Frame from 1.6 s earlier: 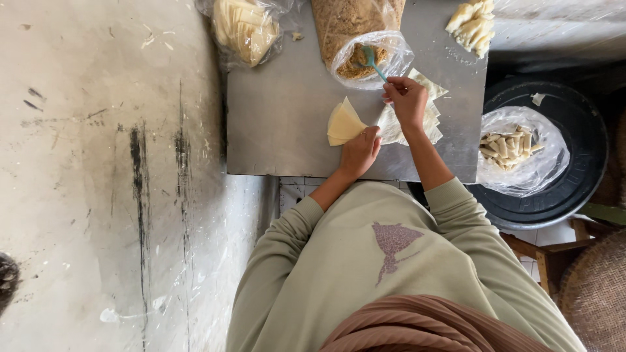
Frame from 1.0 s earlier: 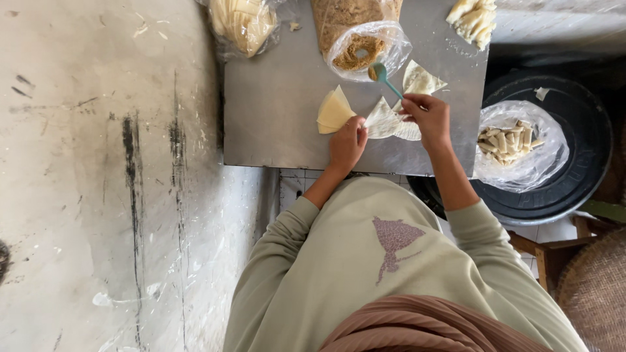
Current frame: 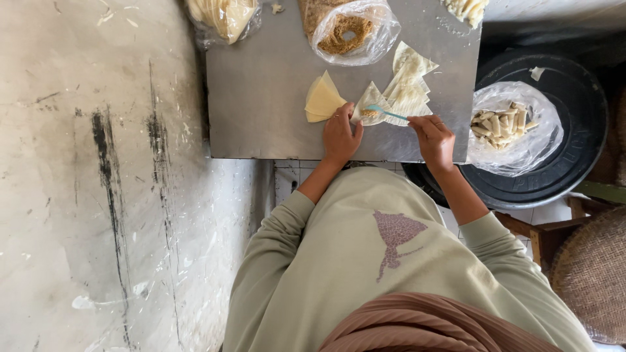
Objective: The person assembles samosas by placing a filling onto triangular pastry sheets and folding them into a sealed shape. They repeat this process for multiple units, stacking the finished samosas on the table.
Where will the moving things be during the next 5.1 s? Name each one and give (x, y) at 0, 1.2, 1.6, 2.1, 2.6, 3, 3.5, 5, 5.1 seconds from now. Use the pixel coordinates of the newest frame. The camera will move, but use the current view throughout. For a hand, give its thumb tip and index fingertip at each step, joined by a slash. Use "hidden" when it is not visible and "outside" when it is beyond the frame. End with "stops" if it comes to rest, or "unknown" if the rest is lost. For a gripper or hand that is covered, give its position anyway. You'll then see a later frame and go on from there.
small teal plastic spoon: (388, 113) (385, 83) (389, 113) (391, 116) (360, 43) stops
left hand: (361, 122)/(352, 104) (362, 121)/(355, 104) (361, 121)/(354, 104) (362, 121)/(356, 104) (365, 124)/(358, 106) (364, 128)/(364, 114) (367, 110)/(365, 108) stops
right hand: (412, 122)/(412, 118) (407, 97)/(406, 91) (412, 125)/(410, 119) (414, 124)/(412, 118) (389, 67)/(394, 57) (389, 117)/(395, 109) (375, 117)/(381, 102) (376, 107)/(376, 102) (375, 108)/(375, 104)

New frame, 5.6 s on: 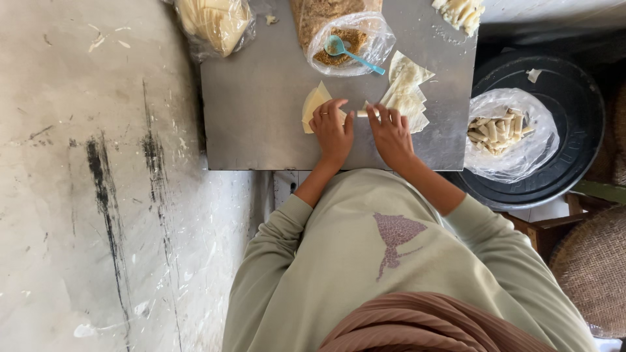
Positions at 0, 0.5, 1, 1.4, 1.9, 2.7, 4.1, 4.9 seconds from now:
small teal plastic spoon: (353, 56) (353, 56) (353, 56) (353, 56) (353, 56) (352, 58) (356, 53) (371, 110)
triangular pastry sheet: (365, 112) (377, 92) (495, 131) hidden hidden hidden hidden hidden
triangular pastry sheet: hidden hidden (408, 119) (409, 105) (407, 71) (360, 105) stops
left hand: (354, 113)/(345, 100) (368, 128)/(366, 116) (386, 127)/(385, 125) (388, 120)/(388, 109) (332, 126)/(331, 115) (347, 111)/(340, 109) (349, 115)/(340, 102) (353, 119)/(338, 103)
right hand: (381, 130)/(370, 106) (383, 97)/(383, 84) (495, 130)/(497, 130) (418, 115)/(419, 112) (408, 81)/(403, 80) (366, 68)/(372, 65) (376, 63)/(376, 60) (397, 116)/(397, 109)

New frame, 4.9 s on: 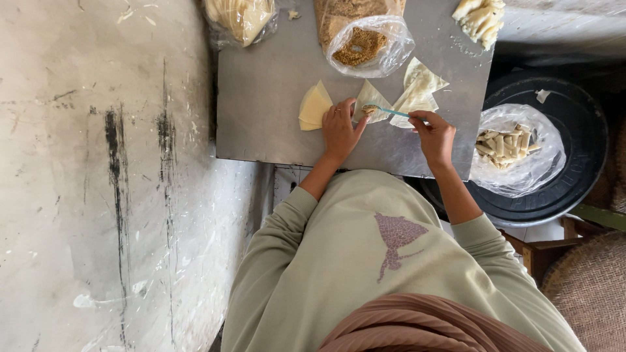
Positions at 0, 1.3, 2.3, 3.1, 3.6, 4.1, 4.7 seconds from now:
small teal plastic spoon: (387, 110) (371, 56) stops
triangular pastry sheet: (372, 104) (373, 104) (372, 100) (370, 99) (371, 120) (367, 119) (394, 100)
left hand: (367, 118)/(354, 100) (365, 126)/(360, 106) (366, 114)/(365, 107) (367, 106)/(363, 103) (367, 124)/(362, 123) (358, 120)/(350, 110) (379, 127)/(377, 113)
right hand: (411, 118)/(412, 112) (384, 113)/(394, 104) (382, 107)/(380, 103) (375, 108)/(377, 101) (376, 125)/(377, 121) (382, 132)/(372, 110) (402, 111)/(405, 100)

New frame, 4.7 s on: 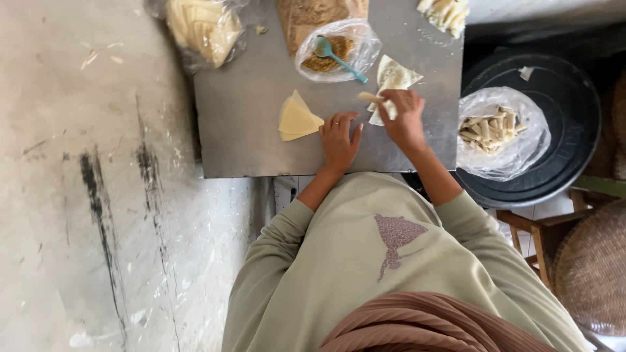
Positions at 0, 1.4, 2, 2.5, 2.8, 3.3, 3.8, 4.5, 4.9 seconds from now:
small teal plastic spoon: (339, 61) (339, 61) (330, 57) (326, 67) (334, 56) (342, 60) (357, 115) (361, 115) (359, 85)
triangular pastry sheet: hidden (403, 71) (341, 109) stops
left hand: (360, 126)/(356, 113) (331, 107)/(331, 99) (333, 118)/(324, 117) (335, 120)/(324, 109) (334, 121)/(323, 108) (337, 123)/(324, 109) (343, 125)/(324, 110) (341, 126)/(323, 111) (331, 129)/(318, 112)
right hand: (382, 108)/(383, 97) (415, 73)/(411, 74) (355, 73)/(361, 59) (350, 75)/(351, 71) (358, 71)/(358, 66) (369, 72)/(367, 69) (385, 120)/(384, 115) (391, 117)/(390, 113) (392, 93)/(390, 91)

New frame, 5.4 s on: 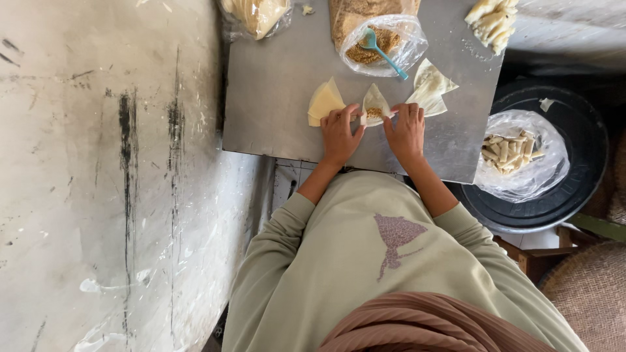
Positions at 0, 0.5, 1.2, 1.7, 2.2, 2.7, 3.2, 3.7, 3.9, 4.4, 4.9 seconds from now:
triangular pastry sheet: (375, 109) (376, 106) (372, 108) (372, 103) (372, 118) (376, 116) (384, 95) (521, 156) hidden hidden hidden
triangular pastry sheet: (429, 103) (429, 103) (429, 103) (429, 103) (429, 103) (429, 103) (429, 103) (429, 103) (429, 103) (455, 83) (400, 90)
left hand: (364, 126)/(357, 106) (369, 122)/(369, 115) (367, 118)/(362, 112) (366, 109)/(363, 106) (368, 121)/(362, 119) (359, 116)/(352, 105) (370, 116)/(366, 104) (409, 113)/(409, 107) (414, 106)/(413, 104) (419, 122)/(422, 99) (358, 101)/(358, 90)
right hand: (386, 120)/(394, 111) (377, 125)/(380, 111) (379, 117)/(379, 111) (379, 111)/(377, 107) (377, 121)/(377, 117) (388, 128)/(379, 105) (389, 102)/(389, 85) (511, 151)/(518, 148) (432, 127)/(441, 113) (463, 81)/(462, 79) (400, 106)/(390, 96)

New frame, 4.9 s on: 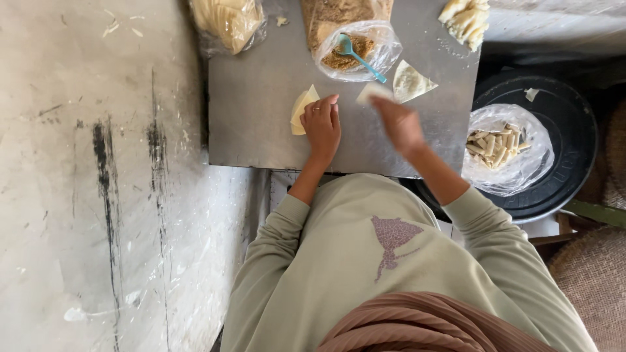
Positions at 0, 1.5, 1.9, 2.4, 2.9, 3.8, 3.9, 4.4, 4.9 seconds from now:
small teal plastic spoon: (360, 60) (363, 57) (368, 62) (377, 127) (379, 129) (367, 68) (358, 56) stops
triangular pastry sheet: (375, 95) (358, 119) (358, 120) (355, 119) (355, 119) (356, 121) (357, 118) (358, 120) (359, 113)
left hand: (337, 107)/(337, 96) (350, 129)/(341, 117) (349, 130)/(341, 117) (357, 134)/(338, 115) (355, 131)/(338, 114) (346, 133)/(338, 116) (346, 133)/(337, 116) (350, 142)/(349, 128) (353, 120)/(349, 119)
right hand: (379, 109)/(369, 100) (374, 77)/(377, 72) (384, 81)/(384, 78) (393, 142)/(392, 135) (398, 139)/(398, 131) (388, 87)/(392, 79) (377, 75)/(390, 60) (367, 131)/(374, 122) (362, 120)/(371, 112)

